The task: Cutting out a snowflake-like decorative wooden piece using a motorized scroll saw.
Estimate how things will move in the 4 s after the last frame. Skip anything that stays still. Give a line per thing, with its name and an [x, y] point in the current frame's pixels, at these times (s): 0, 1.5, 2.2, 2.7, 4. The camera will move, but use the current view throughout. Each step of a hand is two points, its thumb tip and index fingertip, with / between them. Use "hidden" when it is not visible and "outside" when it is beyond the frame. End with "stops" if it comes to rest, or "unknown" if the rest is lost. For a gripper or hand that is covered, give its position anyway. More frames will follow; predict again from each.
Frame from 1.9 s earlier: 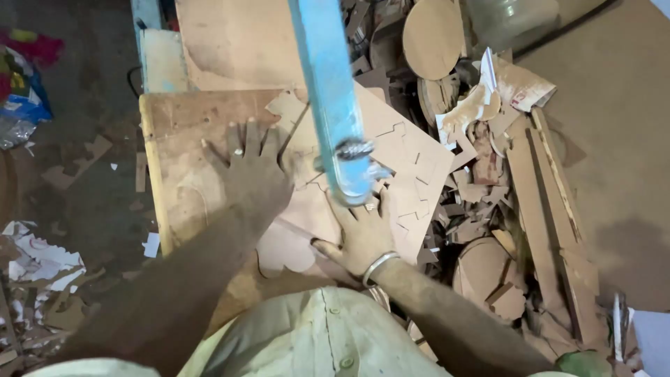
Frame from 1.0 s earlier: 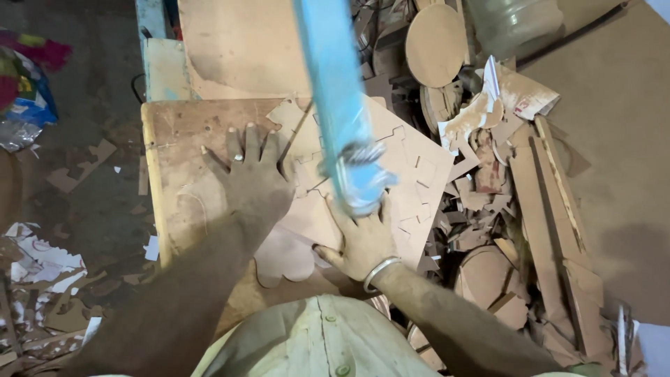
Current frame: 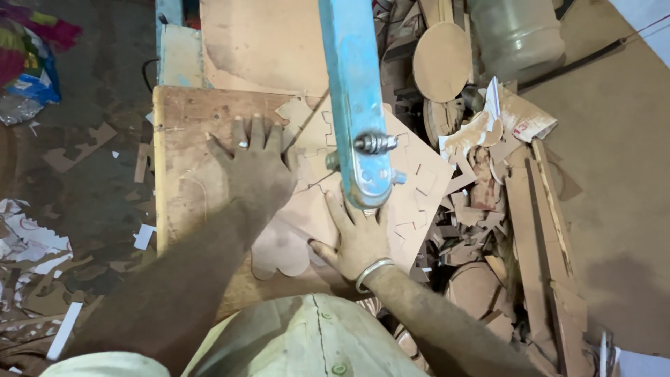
square wooden board with snowflake-like cut pattern: [361, 182] [317, 130] [297, 128] [284, 113] [288, 120]
left hand: [291, 150]/[277, 125] [291, 183]/[284, 144] [287, 157]/[285, 122] [290, 162]/[291, 124] [288, 175]/[289, 133]
right hand: [312, 246]/[331, 192] [341, 219]/[328, 176] [321, 174]/[348, 151] [331, 182]/[352, 158] [306, 170]/[305, 141]

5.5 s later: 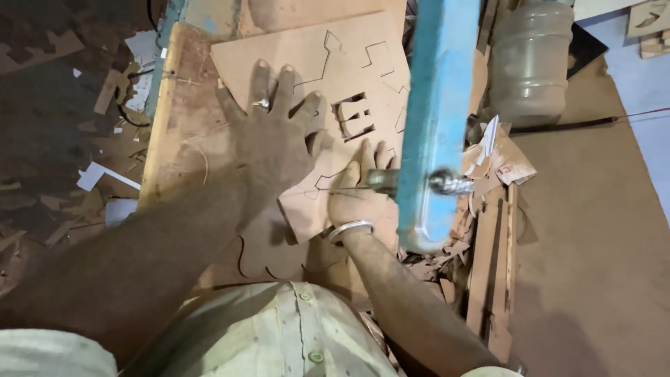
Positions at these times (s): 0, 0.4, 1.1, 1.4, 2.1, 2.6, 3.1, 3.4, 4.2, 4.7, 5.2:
square wooden board with snowflake-like cut pattern: [343, 113] [344, 113] [343, 113] [342, 112] [338, 110] [340, 109] [340, 108] [339, 106] [333, 100] [334, 94] [348, 99]
left hand: [324, 137]/[314, 94] [320, 129]/[313, 92] [318, 130]/[309, 94] [316, 128]/[310, 92] [314, 132]/[305, 94] [317, 129]/[308, 92] [318, 129]/[307, 91] [320, 128]/[308, 90] [324, 128]/[306, 84] [323, 127]/[308, 78] [301, 85]/[282, 36]
right hand: [350, 165]/[370, 142] [353, 165]/[370, 145] [350, 162]/[363, 138] [348, 163]/[361, 139] [345, 161]/[358, 136] [343, 159]/[358, 135] [345, 158]/[360, 136] [352, 162]/[363, 142] [373, 199]/[372, 179] [385, 181]/[376, 159] [414, 156]/[391, 126]

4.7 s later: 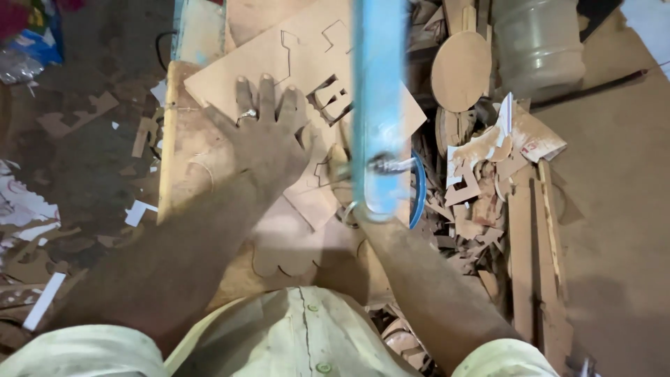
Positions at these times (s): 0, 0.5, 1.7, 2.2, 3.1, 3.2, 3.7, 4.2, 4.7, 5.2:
square wooden board with snowflake-like cut pattern: [320, 101] [330, 101] [251, 130] [237, 137] [228, 149] [227, 147] [224, 144] stops
left hand: [310, 131]/[290, 89] [284, 97]/[262, 57] [231, 231]/[226, 177] [300, 244]/[304, 172] [303, 245]/[305, 176] [301, 244]/[303, 176] [298, 243]/[300, 175] [303, 243]/[303, 171] [304, 244]/[303, 171] [308, 246]/[303, 170]
right hand: [387, 175]/[376, 156] [401, 145]/[376, 120] [312, 142]/[294, 111] [332, 143]/[336, 114] [345, 158]/[345, 135] [345, 157]/[344, 134] [345, 154]/[344, 133] [345, 153]/[343, 135] [343, 150]/[343, 132] [345, 147]/[343, 130]

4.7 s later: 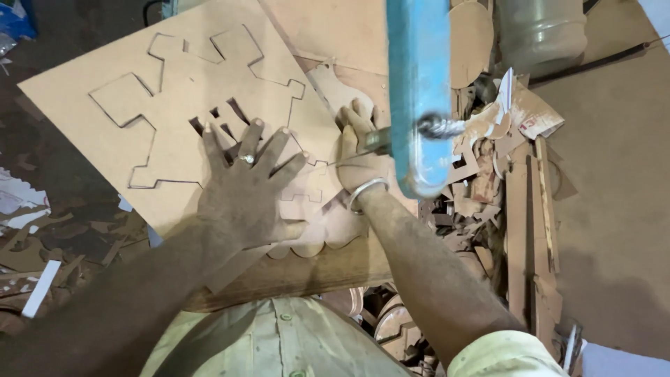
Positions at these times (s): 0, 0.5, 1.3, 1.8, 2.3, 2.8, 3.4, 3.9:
square wooden board with snowflake-like cut pattern: [214, 126] [215, 127] [212, 130] [213, 130] [211, 128] [211, 132] [211, 133] [220, 154]
left hand: [305, 233]/[303, 155] [310, 235]/[303, 154] [319, 235]/[303, 154] [315, 232]/[303, 155] [315, 232]/[301, 155] [320, 229]/[303, 151] [319, 218]/[304, 147] [302, 147]/[304, 93]
right hand: [346, 131]/[346, 111] [348, 128]/[346, 110] [348, 126]/[347, 105] [347, 125]/[346, 104] [349, 122]/[346, 103] [351, 118]/[343, 100] [345, 116]/[348, 97] [383, 132]/[375, 111]

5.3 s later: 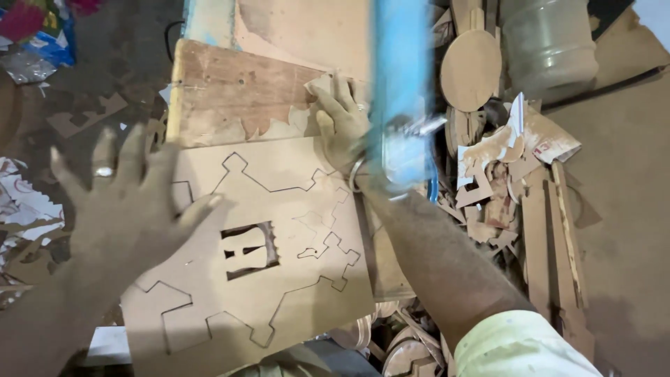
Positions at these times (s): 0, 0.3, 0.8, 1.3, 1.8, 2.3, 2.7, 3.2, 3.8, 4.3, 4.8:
square wooden board with snowflake-like cut pattern: [247, 254] [257, 267] [262, 266] [265, 262] [266, 261] [269, 261] [269, 261] [271, 261] [266, 260] [251, 265] [242, 245]
left hand: [218, 194]/[182, 138] [219, 237]/[170, 174] [225, 242]/[177, 192] [225, 238]/[183, 192] [226, 238]/[184, 198] [227, 240]/[184, 200] [224, 240]/[182, 202] [225, 240]/[182, 203] [220, 233]/[178, 196] [215, 278]/[152, 230] [161, 308]/[126, 317]
right hand: [322, 115]/[313, 85] [312, 113]/[301, 82] [309, 113]/[295, 80] [306, 112]/[293, 79] [305, 110]/[292, 77] [305, 108]/[292, 74] [302, 107]/[291, 74] [300, 103]/[288, 72] [302, 102]/[292, 71] [315, 110]/[309, 79] [331, 110]/[328, 86]

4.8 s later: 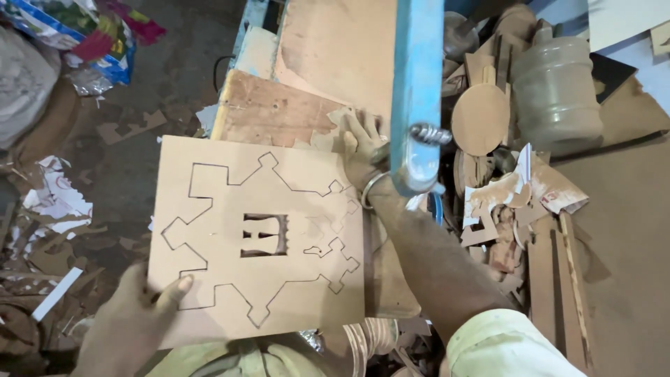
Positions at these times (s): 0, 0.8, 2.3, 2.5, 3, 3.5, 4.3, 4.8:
square wooden board with snowflake-like cut pattern: [260, 237] [260, 180] [262, 149] [261, 148] [253, 150] [254, 154] [257, 149] [256, 146]
left hand: [184, 280]/[151, 288] [184, 158]/[167, 145] [223, 161]/[177, 122] [224, 154]/[178, 119] [256, 197]/[221, 157] [262, 203]/[225, 164] [259, 197]/[229, 158] [258, 195]/[229, 158]
right hand: [348, 133]/[348, 114] [363, 153]/[368, 141] [357, 155]/[366, 139] [357, 159]/[365, 142] [358, 156]/[364, 140] [361, 157]/[366, 141] [362, 150]/[358, 148] [363, 153]/[365, 140]

